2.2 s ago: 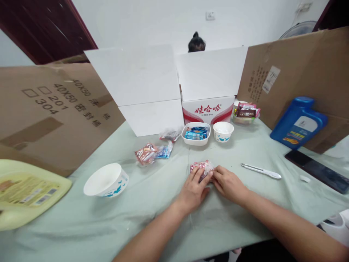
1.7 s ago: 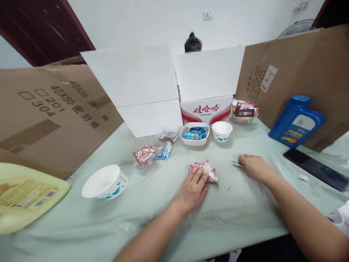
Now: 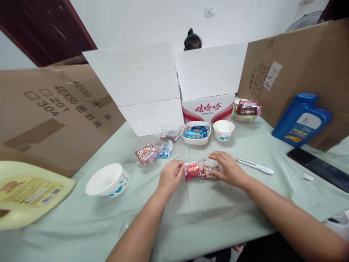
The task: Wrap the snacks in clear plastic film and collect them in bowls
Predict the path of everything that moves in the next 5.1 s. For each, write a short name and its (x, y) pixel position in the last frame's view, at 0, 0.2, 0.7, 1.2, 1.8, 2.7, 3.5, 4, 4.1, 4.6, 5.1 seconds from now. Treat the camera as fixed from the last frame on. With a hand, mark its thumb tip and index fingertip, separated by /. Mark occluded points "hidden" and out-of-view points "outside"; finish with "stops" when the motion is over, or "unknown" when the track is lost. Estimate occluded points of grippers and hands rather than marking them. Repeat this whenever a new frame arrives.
red snack packets: (201, 170) (202, 171) (202, 172) (199, 171) (197, 172) (192, 131) (197, 132) stops
clear plastic film: (201, 170) (198, 169) (199, 164) (201, 184) (200, 187) (196, 179) (199, 174) (202, 169) (202, 170) (203, 172) (205, 175)
left hand: (183, 165)/(185, 166) (172, 159)/(174, 158) (185, 169)/(187, 162) (188, 184)/(190, 182) (190, 190)/(186, 165) (190, 192)/(187, 172) (180, 216)/(188, 191) (179, 166)/(174, 171) (179, 165)/(176, 169) (177, 177)/(177, 164) (176, 179)/(184, 170)
right hand: (213, 166)/(211, 159) (216, 157)/(214, 157) (214, 165)/(212, 157) (214, 177)/(212, 177) (200, 179)/(201, 167) (197, 125)/(194, 125) (227, 169)/(223, 168) (228, 166)/(226, 156) (228, 168)/(226, 157) (230, 168)/(228, 155) (233, 173)/(225, 171)

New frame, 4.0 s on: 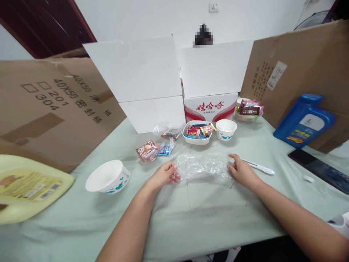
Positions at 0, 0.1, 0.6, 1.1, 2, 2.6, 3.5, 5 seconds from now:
clear plastic film: (203, 168) (203, 169) (204, 171) (206, 174) (213, 181) (207, 179) (206, 176) (219, 183)
left hand: (180, 164)/(175, 169) (180, 163)/(177, 167) (178, 175)/(177, 163) (177, 177)/(184, 169) (201, 189)/(202, 172) (192, 198)/(190, 166) (176, 172)/(177, 173) (218, 219)/(228, 204)
right hand: (229, 165)/(228, 156) (229, 167)/(228, 156) (231, 167)/(230, 155) (234, 172)/(226, 170) (237, 184)/(232, 174) (221, 187)/(218, 164) (236, 173)/(235, 174) (228, 163)/(220, 166)

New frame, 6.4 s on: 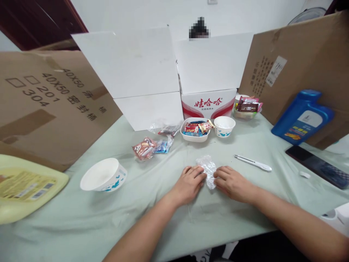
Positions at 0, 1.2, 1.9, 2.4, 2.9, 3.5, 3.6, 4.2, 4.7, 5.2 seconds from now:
dark brown snack packets: (168, 130) (168, 130) (168, 130) (166, 131) (165, 136) (167, 133) (167, 133) (175, 136) (185, 138) (208, 171)
clear plastic film: (165, 129) (165, 129) (165, 129) (162, 129) (164, 135) (166, 132) (165, 132) (174, 137) (182, 138) (206, 170)
left hand: (202, 183)/(208, 178) (204, 187)/(208, 179) (206, 189)/(207, 180) (207, 188)/(207, 178) (208, 188)/(207, 180) (207, 188)/(207, 178) (207, 188)/(207, 178) (207, 188)/(206, 178) (199, 180)/(201, 176) (202, 179)/(208, 171)
right hand: (217, 186)/(214, 187) (211, 181)/(204, 176) (203, 113)/(207, 114) (167, 127)/(167, 123) (158, 133)/(159, 129) (176, 133)/(169, 131) (174, 132)/(169, 132) (167, 133)/(169, 129) (179, 132)/(181, 135) (208, 173)/(204, 162)

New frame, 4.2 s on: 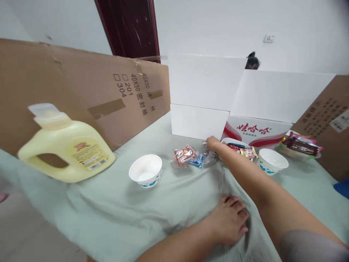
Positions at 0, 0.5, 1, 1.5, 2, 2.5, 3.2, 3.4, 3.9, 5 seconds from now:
white utility knife: (309, 221) (309, 221) (309, 221) (277, 198) (303, 215) (332, 222) stops
dark brown snack packets: (210, 151) (235, 161) (254, 208) (252, 207) (256, 209) (256, 209) (257, 209) (259, 210) (238, 198) (241, 143)
clear plastic film: (209, 151) (235, 160) (253, 207) (252, 206) (252, 209) (258, 220) (251, 231) (251, 239) (251, 239) (246, 234)
left hand: (250, 231)/(247, 216) (244, 217)/(246, 212) (245, 216)/(254, 209) (244, 217)/(254, 211) (226, 188)/(224, 178) (241, 237)/(245, 241) (237, 227)/(250, 204) (239, 218)/(250, 208) (227, 195)/(228, 180) (226, 197)/(227, 184)
right hand: (203, 145)/(205, 142) (232, 153)/(230, 156) (256, 212)/(251, 196) (281, 206)/(272, 199) (305, 212)/(295, 207) (287, 255)/outside (270, 213)/(256, 202) (270, 222)/(261, 212) (258, 207)/(247, 198) (244, 195)/(238, 183)

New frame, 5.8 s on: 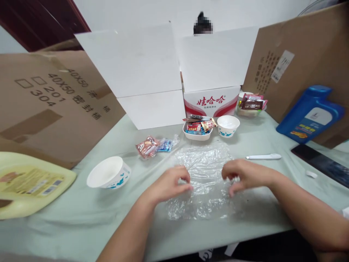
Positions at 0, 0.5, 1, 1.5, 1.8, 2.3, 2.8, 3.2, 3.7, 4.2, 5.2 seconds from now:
clear plastic film: (204, 182) (206, 172) (207, 181) (202, 179) (199, 178) (210, 179) (203, 174) (203, 175) (202, 168) stops
left hand: (191, 186)/(189, 183) (180, 195)/(185, 192) (183, 180)/(182, 177) (177, 170)/(175, 168) (169, 163)/(170, 163) (202, 197)/(203, 172) (190, 187)/(190, 164) (174, 195)/(177, 196) (174, 167)/(175, 166) (172, 163)/(172, 160) (193, 176)/(192, 166)
right hand: (229, 194)/(224, 181) (234, 188)/(234, 194) (230, 171)/(228, 173) (223, 162)/(220, 160) (222, 162)/(220, 161) (227, 154)/(226, 151) (219, 183)/(213, 157) (236, 188)/(231, 189) (230, 164)/(231, 166) (228, 158)/(227, 158) (230, 168)/(225, 170)

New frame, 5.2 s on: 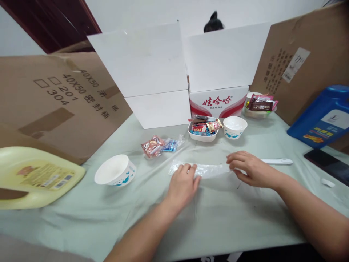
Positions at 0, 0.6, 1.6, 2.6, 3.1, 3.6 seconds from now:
clear plastic film: (205, 170) (225, 188) (223, 184) (214, 177) (215, 177) (210, 177)
left hand: (197, 178)/(196, 168) (215, 216)/(228, 213) (217, 201)/(219, 200) (206, 188)/(209, 166) (208, 190)/(212, 184) (206, 186)/(210, 183)
right hand: (237, 171)/(231, 174) (222, 168)/(219, 165) (222, 166)/(219, 163) (219, 172)/(217, 173) (217, 172)/(212, 168) (212, 179)/(206, 176)

